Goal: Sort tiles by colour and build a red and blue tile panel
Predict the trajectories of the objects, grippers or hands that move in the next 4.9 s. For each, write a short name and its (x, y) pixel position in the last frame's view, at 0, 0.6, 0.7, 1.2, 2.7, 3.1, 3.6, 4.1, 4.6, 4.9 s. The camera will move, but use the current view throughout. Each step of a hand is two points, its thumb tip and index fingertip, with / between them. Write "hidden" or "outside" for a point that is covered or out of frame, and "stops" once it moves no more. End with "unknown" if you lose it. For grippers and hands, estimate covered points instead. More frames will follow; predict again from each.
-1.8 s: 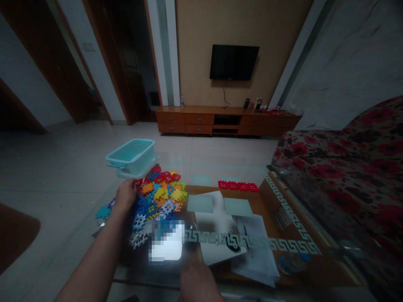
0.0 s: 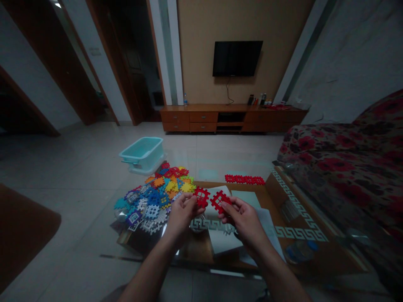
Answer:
red interlocking tile: (201, 197) (205, 199) (205, 199) (206, 199) (205, 197) (203, 198) (215, 207) (216, 212) (213, 213) (212, 213)
red interlocking tile: (220, 200) (226, 201) (224, 201) (225, 202) (221, 207) (221, 207) (221, 207) (219, 212) (217, 213) (215, 213)
left hand: (201, 195)/(194, 197) (209, 205)/(199, 195) (209, 204)/(199, 195) (209, 203)/(200, 195) (204, 198)/(200, 198) (202, 196)/(196, 196) (212, 205)/(211, 198) (214, 212)/(213, 201) (212, 214)/(213, 203) (210, 211)/(214, 204)
right hand: (221, 202)/(223, 202) (222, 203)/(221, 203) (221, 204)/(222, 199) (224, 201)/(224, 195) (225, 201)/(224, 197) (222, 206)/(223, 194) (225, 201)/(228, 196) (221, 204)/(219, 200) (219, 206)/(215, 200) (212, 225)/(212, 201)

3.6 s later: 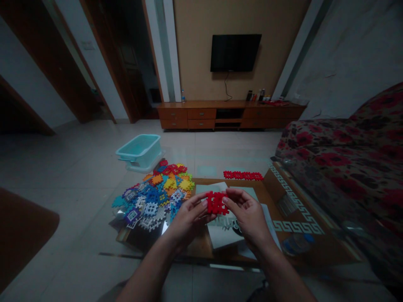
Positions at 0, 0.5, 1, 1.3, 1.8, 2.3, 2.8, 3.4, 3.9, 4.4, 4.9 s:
red interlocking tile: (213, 203) (214, 208) (211, 210) (210, 210) (210, 212) (210, 213) (206, 207) (202, 198) stops
red interlocking tile: (219, 203) (217, 208) (214, 210) (213, 210) (213, 212) (213, 213) (208, 207) (203, 199) stops
left hand: (209, 202)/(209, 195) (212, 208)/(211, 197) (209, 210)/(211, 199) (208, 208)/(212, 200) (206, 201)/(213, 205) (208, 203)/(213, 206) (204, 198)/(204, 199) (202, 196)/(199, 190) stops
right hand: (223, 197)/(226, 192) (219, 200)/(217, 197) (217, 202)/(213, 197) (209, 221)/(209, 197) (212, 224)/(208, 202) (211, 225)/(208, 203) (207, 218)/(208, 198) (204, 210)/(204, 208) stops

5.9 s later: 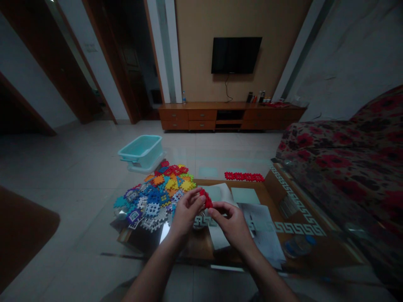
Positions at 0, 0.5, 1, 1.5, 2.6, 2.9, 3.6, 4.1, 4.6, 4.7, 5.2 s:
red interlocking tile: (205, 199) (221, 189) (230, 185) stops
red interlocking tile: (207, 199) (221, 189) (230, 184) stops
left hand: (204, 196)/(201, 190) (184, 187)/(193, 189) (184, 186)/(197, 189) (190, 186)/(204, 191) (193, 187)/(206, 193) (193, 188)/(206, 193) (194, 187)/(206, 192) (195, 188)/(207, 193) (196, 188)/(207, 193) (196, 188)/(207, 193) (199, 191)/(208, 194)
right hand: (209, 208)/(209, 207) (223, 196)/(226, 196) (230, 190)/(236, 190) stops

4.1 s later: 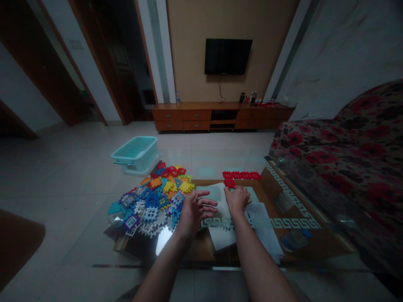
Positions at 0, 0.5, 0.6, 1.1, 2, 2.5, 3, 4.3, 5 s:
left hand: (197, 189)/(208, 194) (198, 189)/(208, 194) (198, 189)/(208, 194) (200, 192)/(210, 195) (191, 196)/(189, 193) (180, 196)/(177, 188) (177, 191)/(173, 185) (182, 170)/(181, 169) (176, 173)/(172, 172)
right hand: (230, 188)/(234, 188) (229, 188)/(234, 188) (229, 188)/(234, 188) (230, 188)/(235, 188) (238, 190)/(240, 191) (235, 206)/(236, 207) (236, 214)/(237, 215) (230, 218)/(230, 214) (230, 217)/(231, 213)

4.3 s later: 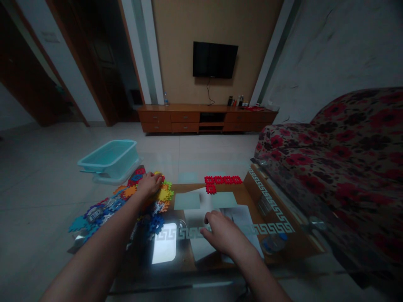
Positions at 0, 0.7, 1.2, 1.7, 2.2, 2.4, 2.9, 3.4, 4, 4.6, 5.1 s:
red interlocking tile: hidden (153, 178) (143, 174) (166, 184) (182, 212) (181, 214) (183, 221) (175, 215) (182, 213) (187, 222) (189, 227)
red interlocking tile: hidden hidden (151, 181) (174, 189) (195, 216) (194, 219) (200, 220) (203, 215) (201, 213) (195, 217) (191, 226)
left hand: (161, 177)/(160, 175) (155, 179)/(151, 178) (150, 176)/(147, 172) (169, 188)/(163, 182) (180, 215)/(171, 211) (178, 220)/(172, 213) (180, 214)/(180, 215) (172, 208)/(173, 209) (177, 213)/(178, 210) (183, 221)/(186, 213) (188, 229)/(188, 216)
right hand: (204, 230)/(206, 224) (204, 228)/(206, 223) (203, 229)/(205, 224) (194, 216)/(196, 211) (191, 214)/(191, 212) (192, 217)/(190, 214) (197, 216)/(197, 212) (203, 213)/(202, 212) (202, 212)/(201, 210) (197, 215)/(200, 210) (192, 222)/(193, 218)

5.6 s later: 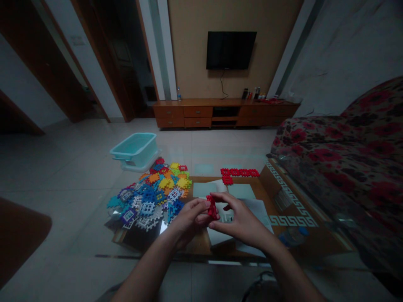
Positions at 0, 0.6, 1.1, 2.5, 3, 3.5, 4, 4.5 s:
red interlocking tile: (211, 207) (212, 209) (212, 210) (210, 217) (210, 217) (210, 217) (207, 215) (199, 198)
red interlocking tile: (213, 207) (214, 209) (214, 210) (211, 217) (212, 217) (212, 217) (209, 215) (201, 199)
right hand: (212, 222)/(209, 194) (215, 221)/(208, 199) (212, 222)/(209, 197) (214, 227)/(207, 208) (214, 226)/(208, 208) (211, 226)/(208, 210) (208, 224)/(207, 206) (205, 210)/(206, 206)

